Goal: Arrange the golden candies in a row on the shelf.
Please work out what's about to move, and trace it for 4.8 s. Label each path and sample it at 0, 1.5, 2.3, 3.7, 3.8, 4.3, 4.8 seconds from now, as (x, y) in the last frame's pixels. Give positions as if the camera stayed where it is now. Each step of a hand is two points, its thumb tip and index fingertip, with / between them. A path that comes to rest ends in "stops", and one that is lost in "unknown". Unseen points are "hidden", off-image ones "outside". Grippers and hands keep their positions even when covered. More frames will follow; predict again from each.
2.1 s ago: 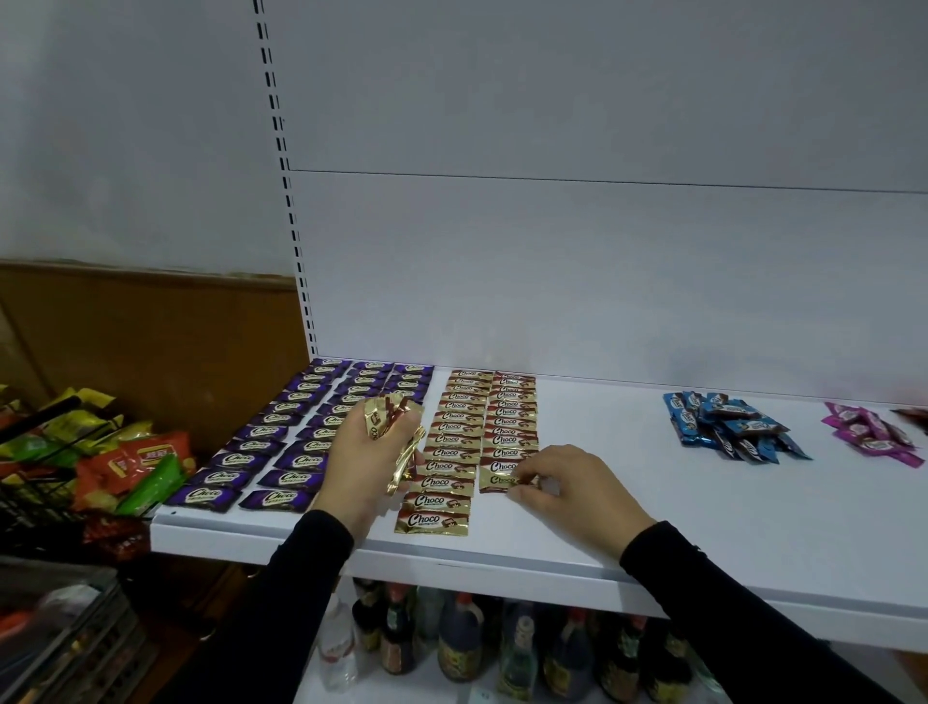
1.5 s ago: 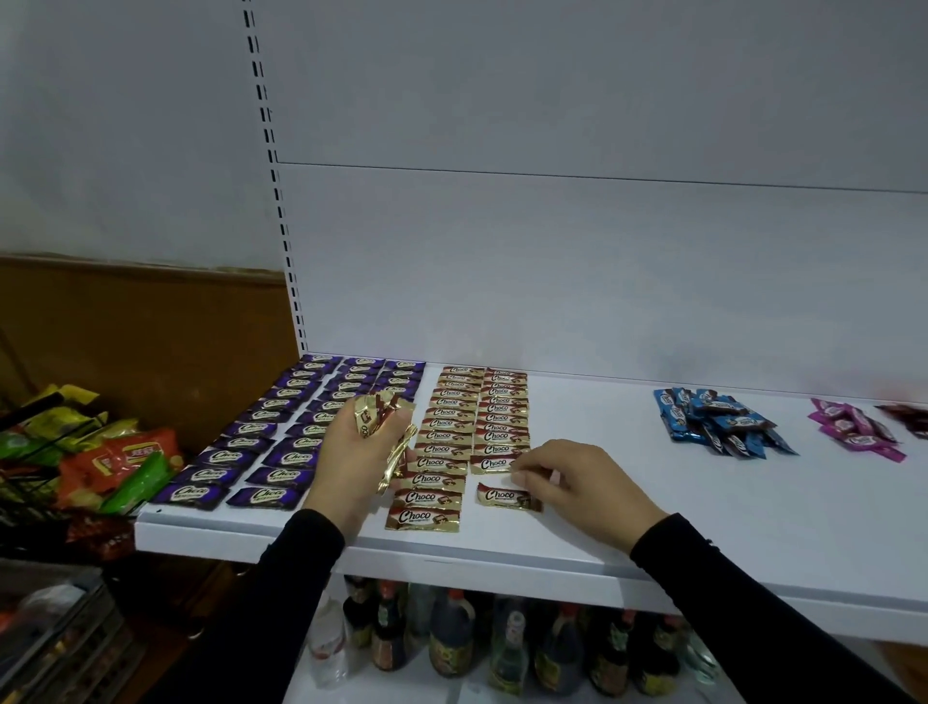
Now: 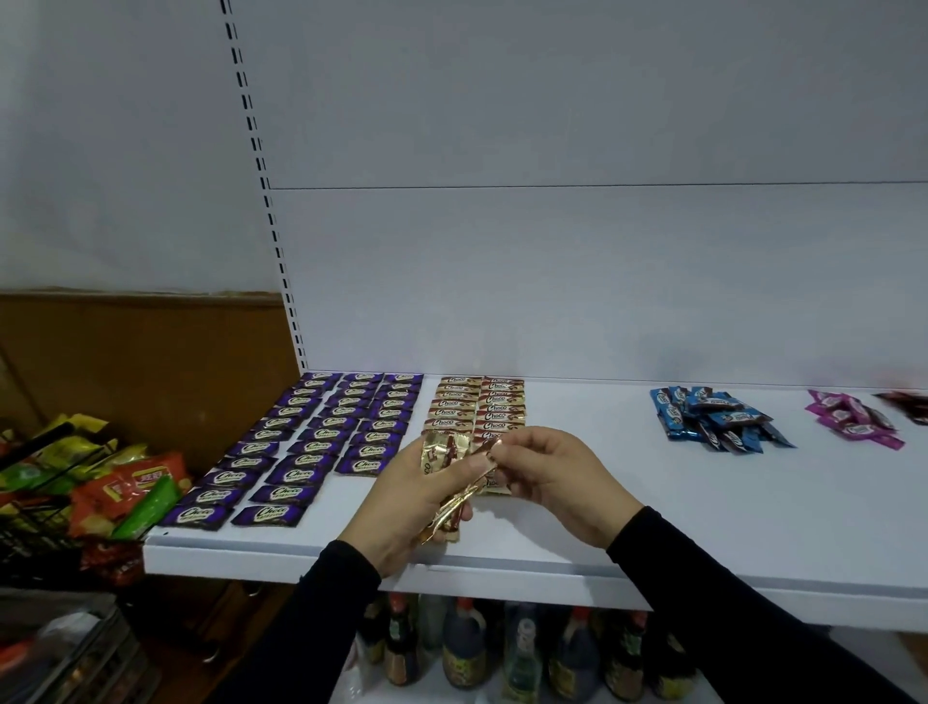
bunch of golden candies: (447, 472) (391, 466) (437, 476) (383, 462) stops
golden Choco candy: (476, 476) (497, 501) stops
golden Choco candy: hidden hidden (482, 481) (503, 513) (506, 503) (499, 526) (494, 517)
left hand: (487, 457)/(479, 446) (419, 436)/(418, 437) (484, 491)/(476, 454) (422, 449)/(410, 439) stops
right hand: (492, 454)/(491, 448) (503, 505)/(502, 498) (488, 469)/(482, 453) (498, 502)/(494, 498) (512, 486)/(513, 483) (510, 511)/(515, 510) (501, 523)/(501, 509)

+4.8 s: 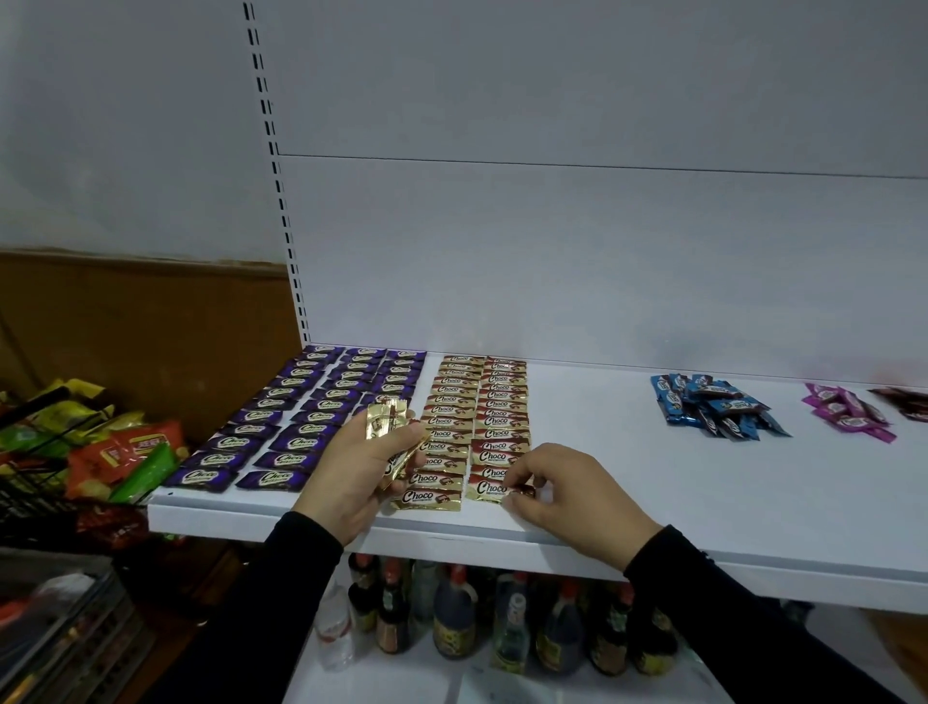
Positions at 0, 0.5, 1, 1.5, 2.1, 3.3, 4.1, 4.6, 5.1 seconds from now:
bunch of golden candies: (392, 435) (401, 440) (437, 442) (426, 441) (402, 438) (507, 380) (456, 332) (452, 336) (454, 340)
golden Choco candy: hidden hidden (469, 461) (495, 466) (496, 507) (491, 530) (491, 530) hidden hidden
golden Choco candy: hidden hidden hidden hidden hidden (532, 389) (559, 364) (553, 371) (548, 365)
left hand: (427, 427)/(419, 418) (429, 430)/(429, 424) (470, 457)/(466, 426) (449, 428)/(451, 423) (410, 418)/(421, 417) (525, 387)/(532, 367) (472, 332)/(475, 326) (465, 336)/(469, 329) (467, 339)/(471, 333)
right hand: (503, 496)/(503, 483) (503, 473)/(506, 469) (481, 447)/(482, 424) (492, 482)/(494, 462) (500, 514)/(501, 496) (532, 376)/(532, 371) (571, 363)/(568, 353) (555, 365)/(551, 359) (558, 364)/(560, 374)

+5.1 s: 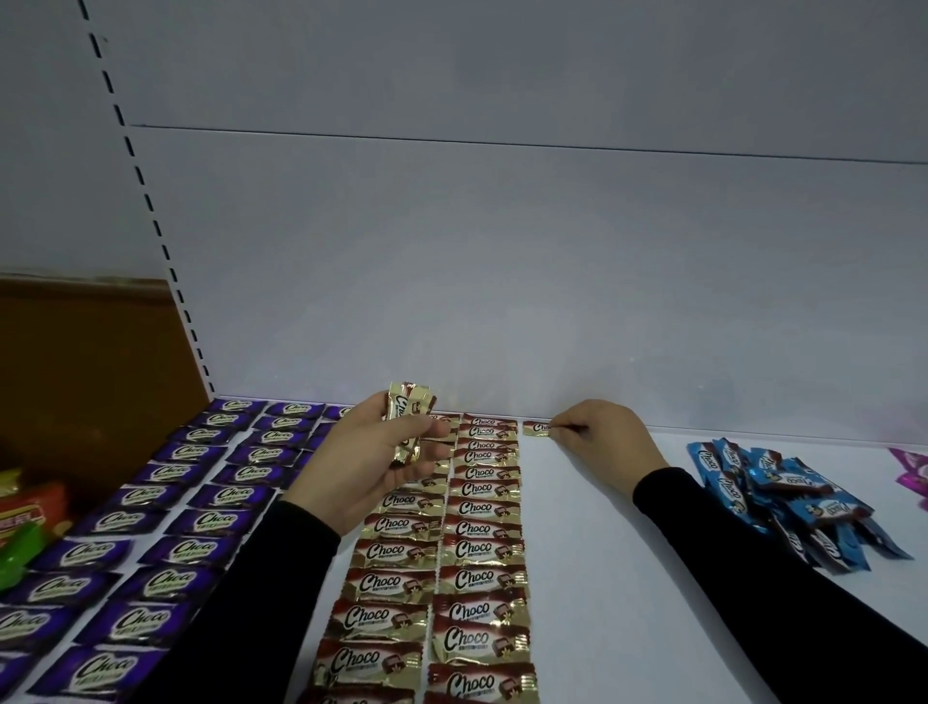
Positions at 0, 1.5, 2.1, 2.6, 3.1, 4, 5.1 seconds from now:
bunch of golden candies: (409, 417) (434, 431) (419, 431) (430, 434) (449, 440) (434, 434) (435, 435)
golden Choco candy: hidden (492, 451) (545, 444) stops
left hand: (429, 415)/(435, 404) (461, 444)/(464, 426) (432, 438)/(444, 421) (447, 441)/(456, 427) (462, 452)/(473, 434) (450, 438)/(462, 433) (448, 437)/(462, 432)
right hand: (561, 429)/(563, 440) (494, 459)/(499, 440) (555, 444)/(547, 444) (552, 441)/(544, 439) (538, 418)/(535, 419) (566, 445)/(556, 444) (554, 450)/(544, 447)

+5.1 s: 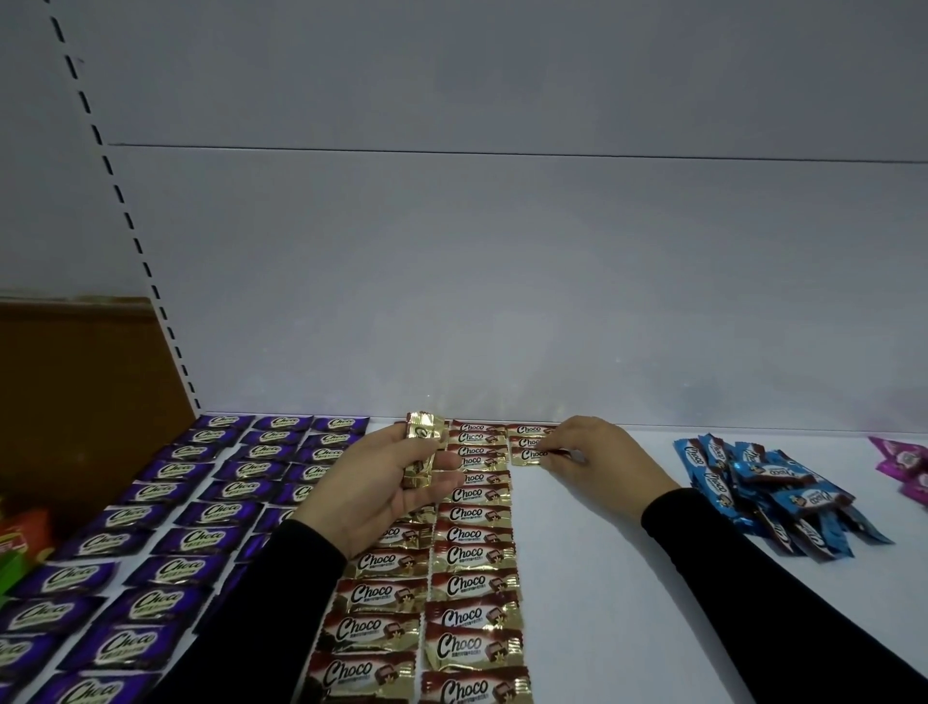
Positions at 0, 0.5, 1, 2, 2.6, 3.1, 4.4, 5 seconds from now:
bunch of golden candies: (423, 441) (447, 445) (447, 437) hidden hidden hidden hidden hidden
golden Choco candy: hidden hidden (473, 456) (548, 478) (539, 480) (541, 472) hidden (539, 471)
golden Choco candy: hidden hidden hidden (420, 438) (417, 437) (418, 438) (504, 470) (547, 483)
left hand: (436, 443)/(450, 437) (452, 466)/(465, 440) (465, 455)/(474, 444) (438, 438)/(447, 437) (437, 438)/(444, 437) (436, 440)/(445, 438) (475, 465)/(479, 456) (484, 505)/(453, 437)
right hand: (543, 452)/(533, 450) (530, 426)/(521, 423) (501, 430)/(495, 417) (538, 483)/(530, 463) (551, 477)/(546, 478) (556, 471)/(545, 468) (495, 488)/(489, 454) (548, 484)/(539, 460)

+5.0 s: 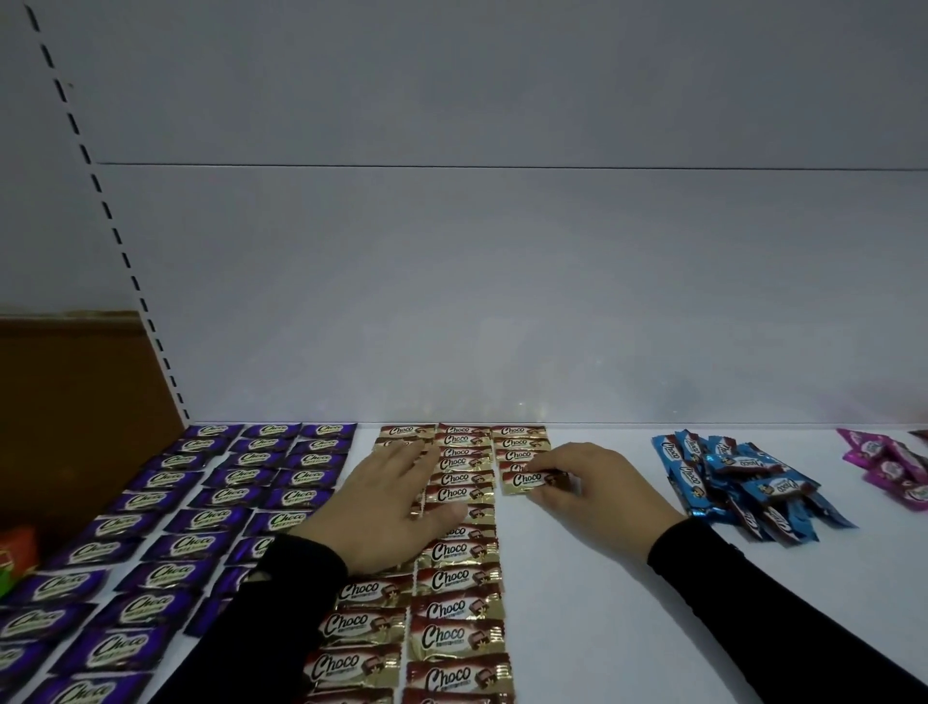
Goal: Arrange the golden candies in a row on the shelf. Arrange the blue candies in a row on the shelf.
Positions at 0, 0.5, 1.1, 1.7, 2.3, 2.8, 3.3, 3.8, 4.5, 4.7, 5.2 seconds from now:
bunch of blue candies: (745, 483) (745, 483) (745, 483) (745, 483) (739, 485) (738, 487) (761, 489) (793, 483) (734, 496) (708, 490) (672, 490)
small heap of blue candies: hidden hidden hidden hidden hidden hidden hidden hidden (804, 468) (799, 474) (874, 476)
left hand: (467, 501)/(438, 438) (468, 516)/(445, 456) (469, 517)/(446, 455) (476, 486)/(451, 428) (731, 513)/(680, 487) (761, 462)/(685, 454) (810, 525)/(737, 468) (816, 504)/(782, 453) (743, 497)/(741, 468) (719, 491)/(707, 461) (680, 485)/(660, 454)
right hand: (530, 480)/(521, 459) (534, 481)/(527, 469) (530, 482)/(516, 471) (539, 456)/(533, 427) (755, 468)/(744, 437) (781, 472)/(742, 450) (786, 474)/(750, 450) (817, 429)/(808, 467) (786, 485)/(749, 467) (774, 468)/(741, 448) (748, 488)/(770, 508)

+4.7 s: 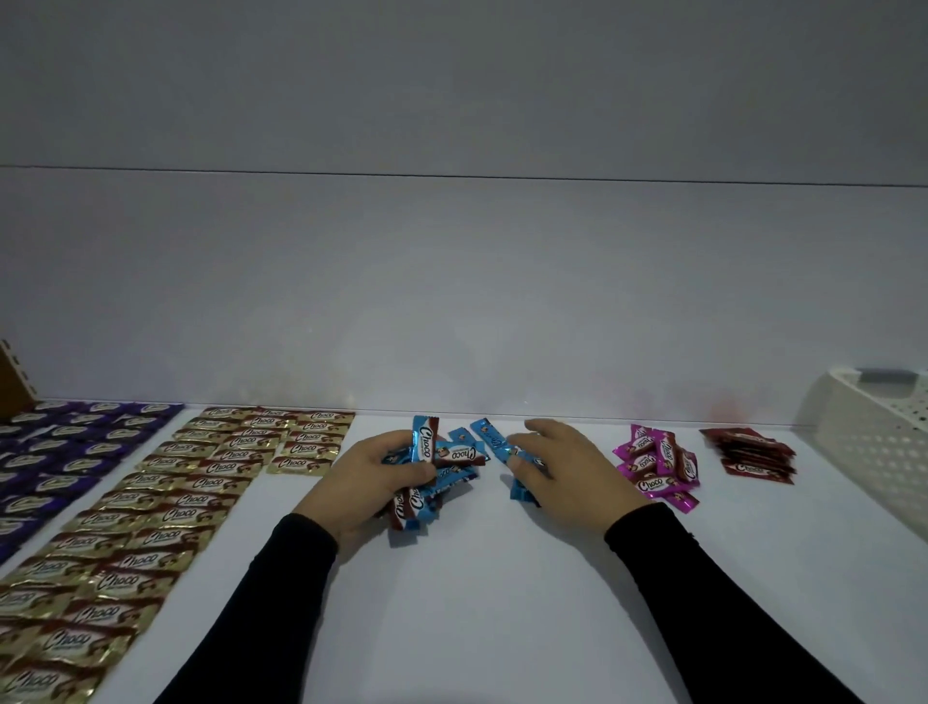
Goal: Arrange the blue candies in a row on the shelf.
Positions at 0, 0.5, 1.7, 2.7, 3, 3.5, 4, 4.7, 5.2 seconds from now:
bunch of blue candies: (428, 472) (399, 471) (420, 468) (277, 395) (287, 401) (300, 406) (308, 410) (332, 419) (293, 415)
small heap of blue candies: (510, 460) (556, 464) (530, 478) stops
blue Choco candy: hidden hidden (487, 426) (392, 440) (390, 423) (392, 418) (378, 419) stops
blue Choco candy: hidden hidden hidden hidden hidden hidden hidden (373, 364) (395, 450)
left hand: (436, 473)/(442, 446) (407, 466)/(406, 439) (431, 463)/(429, 433) (288, 388)/(281, 370) (297, 393)/(292, 376) (309, 398)/(302, 379) (319, 401)/(314, 380) (350, 419)/(337, 387) (304, 403)/(280, 379)
right hand: (512, 455)/(505, 437) (475, 472)/(504, 492) (503, 419)/(496, 399) (409, 436)/(407, 440) (405, 419)/(404, 425) (408, 412)/(406, 417) (394, 373)/(392, 377) (372, 364)/(372, 374) (400, 435)/(395, 440)

